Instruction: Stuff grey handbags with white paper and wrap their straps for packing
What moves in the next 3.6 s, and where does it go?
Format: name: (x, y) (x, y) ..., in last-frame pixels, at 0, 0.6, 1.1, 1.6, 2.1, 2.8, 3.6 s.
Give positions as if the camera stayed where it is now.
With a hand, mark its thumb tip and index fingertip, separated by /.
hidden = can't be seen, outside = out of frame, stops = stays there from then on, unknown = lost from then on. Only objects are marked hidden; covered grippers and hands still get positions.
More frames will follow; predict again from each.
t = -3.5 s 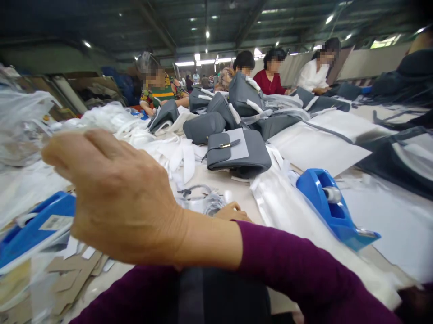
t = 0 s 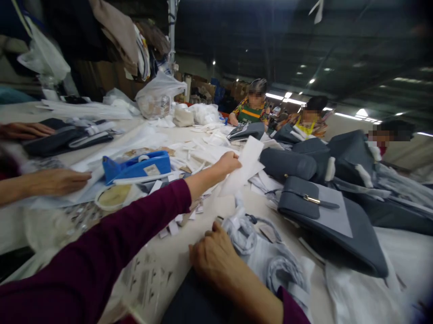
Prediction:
grey handbag with wrapped straps: (206, 299) (199, 322) outside outside outside outside outside
white wrapping paper strip: (242, 167) (157, 314) (172, 321) (169, 315) (183, 288) hidden hidden
left hand: (240, 168)/(240, 163) (155, 274)/(172, 253) (179, 288)/(202, 253) (164, 282)/(192, 270) (147, 305)/(171, 311) (177, 287)/(185, 298) (195, 267)/(207, 256)
right hand: (194, 248)/(198, 255) (192, 249)/(200, 268) (191, 257)/(197, 279) (183, 258)/(192, 276) (180, 259)/(188, 276) (180, 265)/(191, 275) (180, 261)/(190, 273)

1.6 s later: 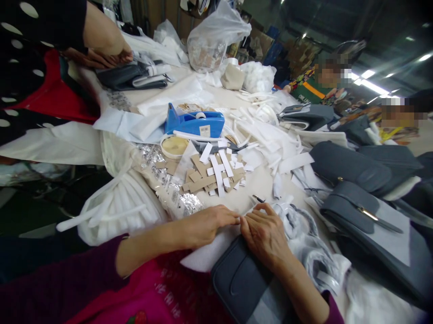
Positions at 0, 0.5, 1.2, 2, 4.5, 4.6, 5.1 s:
grey handbag with wrapped straps: (256, 283) (251, 276) (259, 283) (264, 281) (312, 102) (304, 95) (271, 86)
white wrapping paper strip: (213, 249) (227, 237) hidden hidden hidden hidden hidden
left hand: (223, 230)/(248, 230) (213, 241)/(232, 252) (236, 237)/(241, 247) (250, 228)/(260, 224) (309, 68)/(278, 81) (301, 64)/(276, 74) (265, 79)/(262, 80)
right hand: (242, 218)/(245, 234) (242, 219)/(246, 234) (245, 223)/(251, 235) (243, 221)/(248, 232) (353, 111)/(327, 129) (342, 98)/(321, 116) (286, 87)/(286, 92)

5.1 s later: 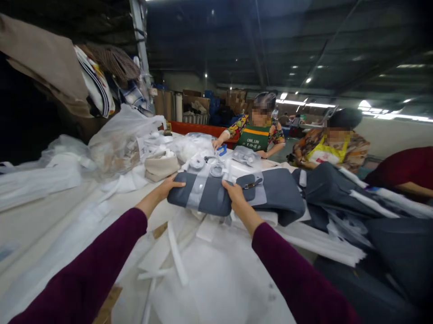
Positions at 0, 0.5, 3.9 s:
grey handbag with wrapped straps: (201, 192) (202, 200) (183, 187)
right hand: (222, 184)/(227, 184) (226, 202)/(227, 182) unknown

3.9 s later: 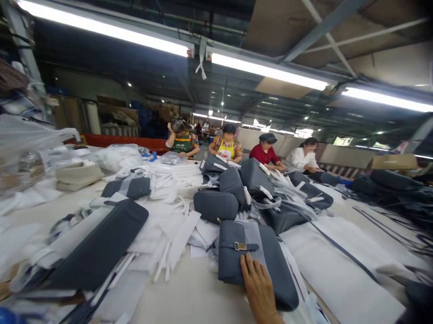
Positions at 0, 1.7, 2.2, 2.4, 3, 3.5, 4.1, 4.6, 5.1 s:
grey handbag with gold clasp: (254, 258) hidden outside outside hidden hidden hidden hidden hidden
right hand: (254, 276)/(241, 258) outside outside outside outside outside outside outside outside

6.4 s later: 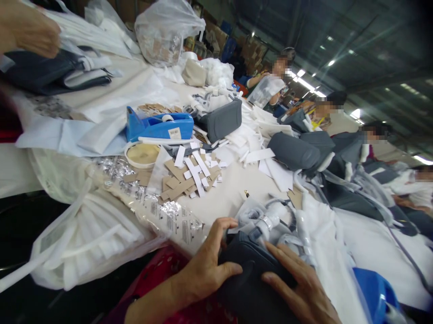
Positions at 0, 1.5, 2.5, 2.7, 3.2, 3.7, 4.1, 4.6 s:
grey handbag with gold clasp: (257, 274) (267, 259) (290, 276) (310, 286) (324, 302) (322, 308) (327, 314) (337, 322)
left hand: (241, 272)/(239, 230) (236, 212)/(231, 193) (332, 293)/(355, 280) outside/(347, 323) outside outside outside outside
right hand: (265, 272)/(262, 245) (318, 323)/(310, 310) (302, 279)/(301, 273) (305, 280)/(299, 276) (317, 295)/(321, 297) (325, 316)/(327, 298) outside outside

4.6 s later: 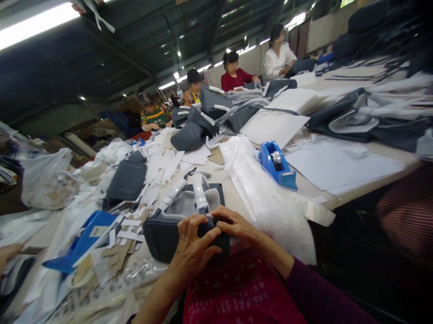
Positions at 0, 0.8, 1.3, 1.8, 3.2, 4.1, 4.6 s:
grey handbag with gold clasp: (185, 229) (182, 229) (199, 218) (198, 214) (188, 221) (174, 233) (162, 238)
left hand: (214, 243)/(219, 230) (201, 224)/(197, 201) (208, 218)/(204, 204) (208, 220)/(206, 208) (203, 217)/(209, 207) (149, 236)/(146, 218) (148, 240)/(151, 231)
right hand: (215, 227)/(208, 220) (206, 218)/(205, 208) (240, 217)/(228, 210) (230, 230)/(220, 220) (219, 210)/(212, 214) unknown

